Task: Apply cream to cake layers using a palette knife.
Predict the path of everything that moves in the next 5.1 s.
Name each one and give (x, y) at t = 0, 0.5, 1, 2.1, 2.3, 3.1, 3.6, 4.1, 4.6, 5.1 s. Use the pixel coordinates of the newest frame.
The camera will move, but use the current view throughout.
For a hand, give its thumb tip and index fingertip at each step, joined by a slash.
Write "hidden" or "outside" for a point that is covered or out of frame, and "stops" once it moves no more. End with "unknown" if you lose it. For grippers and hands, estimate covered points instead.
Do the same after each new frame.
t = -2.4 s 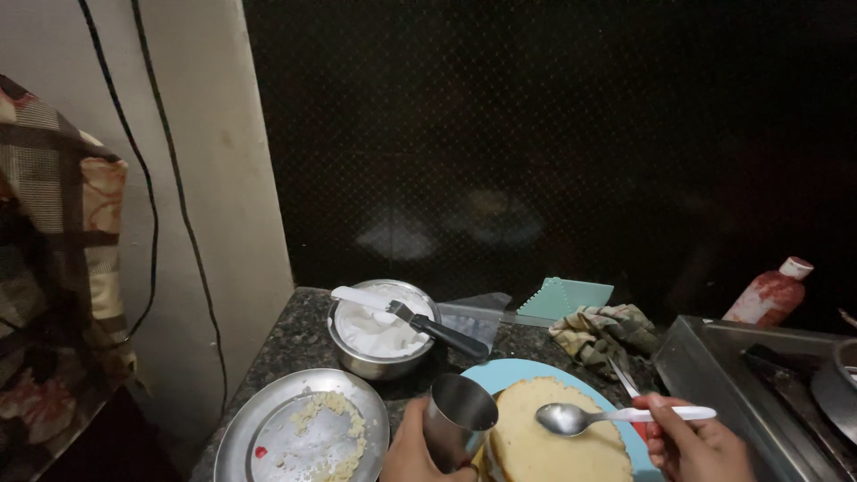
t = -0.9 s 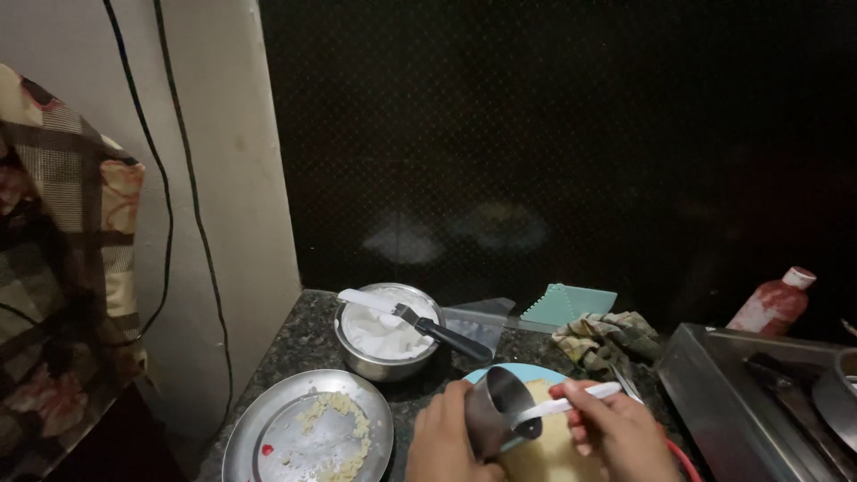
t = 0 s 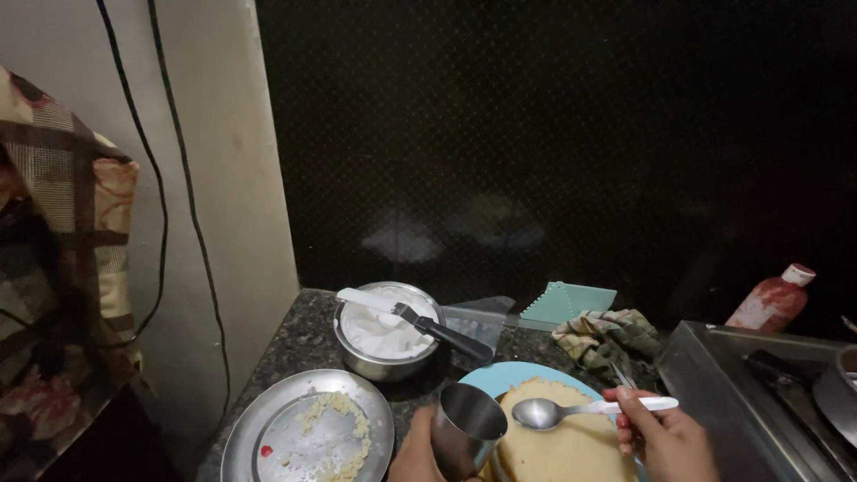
steel tumbler: (466, 428) (467, 434) (515, 405) (460, 422) (465, 431) (519, 408) (466, 415) (461, 421) (459, 421) (513, 407)
steel spoon: (589, 408) (597, 389) (555, 399) (584, 402) (581, 402) (574, 406) (619, 417) (596, 404) (580, 401) (558, 399)
left hand: (480, 476)/(444, 402) (472, 470)/(445, 415) (503, 460)/(483, 371) (474, 463)/(441, 398) (473, 466)/(446, 407) (512, 464)/(490, 379) (475, 465)/(441, 390) (478, 466)/(442, 398) (475, 473)/(439, 401) (503, 464)/(480, 373)
right hand: (626, 392)/(608, 398) (635, 382)/(617, 383) (562, 383)/(554, 393) (621, 389)/(604, 393) (615, 385)/(599, 392) (591, 385)/(572, 396) (663, 402)/(643, 407) (635, 392)/(617, 396) (618, 391)/(600, 394) (571, 379)/(559, 389)

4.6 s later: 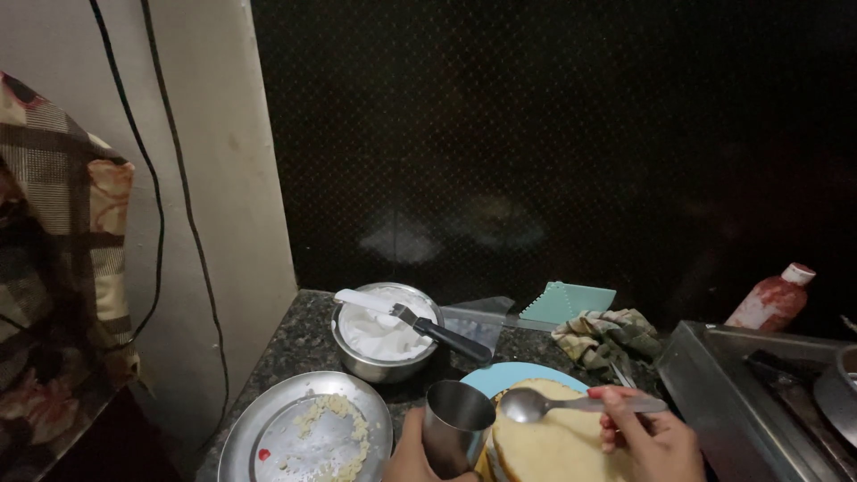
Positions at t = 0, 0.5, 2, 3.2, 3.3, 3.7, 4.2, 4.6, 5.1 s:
steel tumbler: (455, 426) (509, 412) (459, 426) (470, 420) (465, 420) (464, 427) (462, 427) (483, 425) (482, 431)
steel spoon: (577, 404) (554, 404) (582, 391) (606, 400) (611, 407) (591, 397) (585, 402) (575, 390) (602, 408)
left hand: (471, 479)/(435, 405) (498, 470)/(476, 377) (473, 478)/(439, 400) (474, 472)/(443, 394) (469, 471)/(437, 397) (470, 480)/(436, 397) (468, 479)/(436, 398) (486, 478)/(455, 391) outside/(452, 395)
right hand: (615, 394)/(598, 397) (567, 383)/(556, 394) (613, 381)/(597, 385) (651, 385)/(629, 391) (653, 393)/(633, 398) (625, 385)/(608, 391) (616, 385)/(598, 391) (616, 376)/(594, 379) (653, 390)/(627, 396)

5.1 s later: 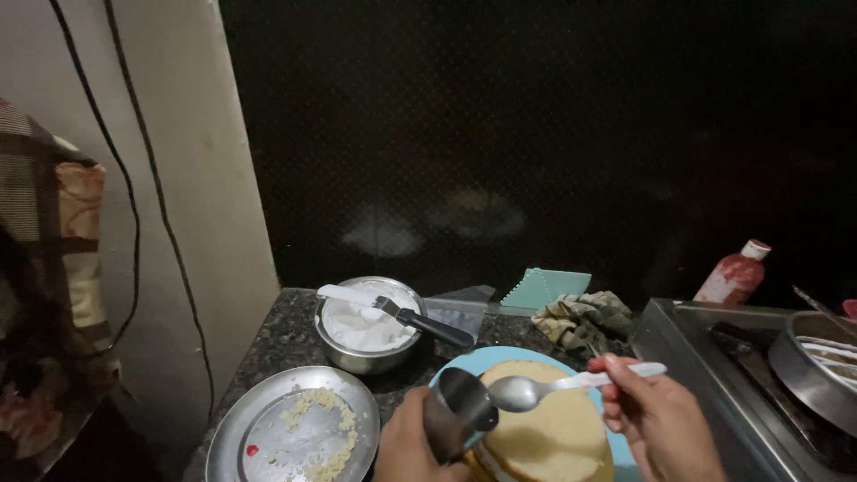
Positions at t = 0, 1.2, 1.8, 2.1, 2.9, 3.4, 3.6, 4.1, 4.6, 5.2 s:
steel tumbler: (458, 414) (449, 425) (449, 424) (452, 418) (447, 417) (433, 415) (434, 416) (471, 389) (566, 281) (540, 306)
steel spoon: (570, 383) (679, 428) (641, 440) (652, 402) (573, 381) (570, 369) (571, 368) (563, 345) (595, 268) (552, 291)
left hand: (461, 465)/(428, 382) (453, 481)/(420, 398) (459, 464)/(425, 397) (452, 435)/(425, 393) (442, 430)/(417, 391) (429, 424)/(404, 393) (433, 428)/(408, 395) (482, 426)/(444, 353) (567, 319)/(529, 268) (365, 321)/(365, 292)
right hand: (615, 363)/(593, 370) (718, 415)/(698, 421) (674, 411)/(663, 427) (704, 385)/(676, 391) (615, 364)/(593, 369) (601, 362)/(586, 363) (603, 360)/(590, 360) (610, 321)/(586, 331) (540, 295)/(558, 250) (525, 321)/(542, 287)

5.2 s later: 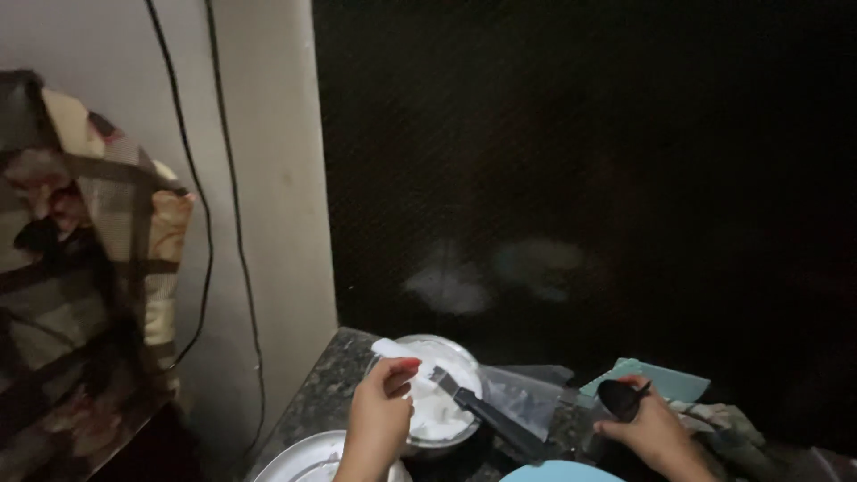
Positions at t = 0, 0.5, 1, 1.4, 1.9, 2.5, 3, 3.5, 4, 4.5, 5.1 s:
black-handled palette knife: (455, 390) (455, 390) (490, 362) (440, 403) (467, 402) outside outside outside outside outside outside
light blue cake turntable: (562, 474) (562, 474) (562, 474) (562, 474) (562, 474) (562, 474) outside outside outside stops
left hand: (408, 401)/(413, 365) (365, 403)/(352, 384) (349, 410)/(351, 370) (357, 414)/(352, 371) (350, 405)/(354, 378) (426, 468)/(417, 458) outside outside outside outside outside
right hand: (595, 427)/(620, 386) (496, 400)/(513, 364) (501, 375)/(484, 350) (452, 424)/(438, 394) (471, 427)/(470, 408) outside outside outside outside outside outside

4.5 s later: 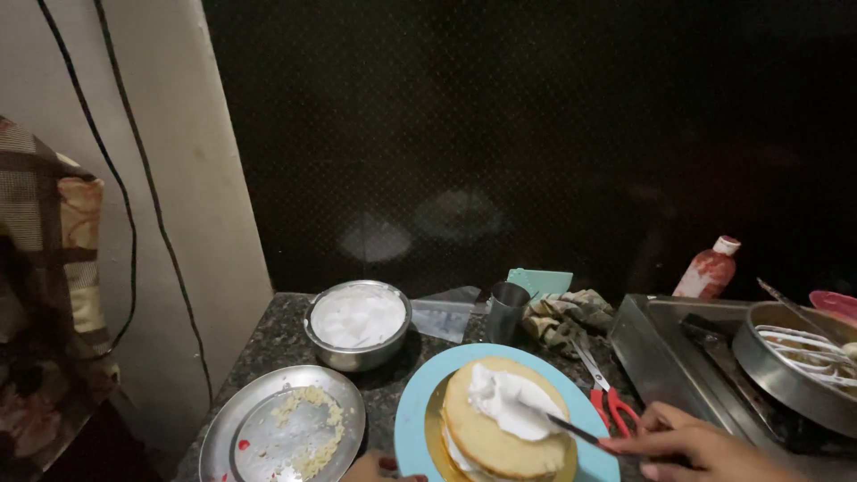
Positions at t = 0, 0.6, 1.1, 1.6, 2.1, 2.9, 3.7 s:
black-handled palette knife: (592, 439) (558, 427) (571, 425) (588, 418) (409, 316) (379, 311) (623, 425)
steel bowl of white cream: (358, 324) (358, 324) (358, 324) (358, 324) (340, 324) (358, 330) (359, 328)
light blue cake turntable: (506, 426) (504, 426) (507, 428) (501, 422) (472, 383) (472, 383) (498, 420)
round layered sponge cake: (505, 419) (507, 419) (511, 421) (506, 417) (465, 386) hidden (503, 411)
left hand: (414, 475)/(390, 457) (417, 459)/(386, 438) (416, 459)/(385, 450) (406, 447)/(375, 444) (270, 308)/(292, 323) (267, 299)/(318, 315) (379, 400)/(402, 407)
right hand: (641, 463)/(608, 440) (618, 471)/(569, 432) (621, 466)/(579, 427) (616, 455)/(630, 435) (428, 317)/(420, 314) (386, 303)/(377, 308) (683, 460)/(647, 432)

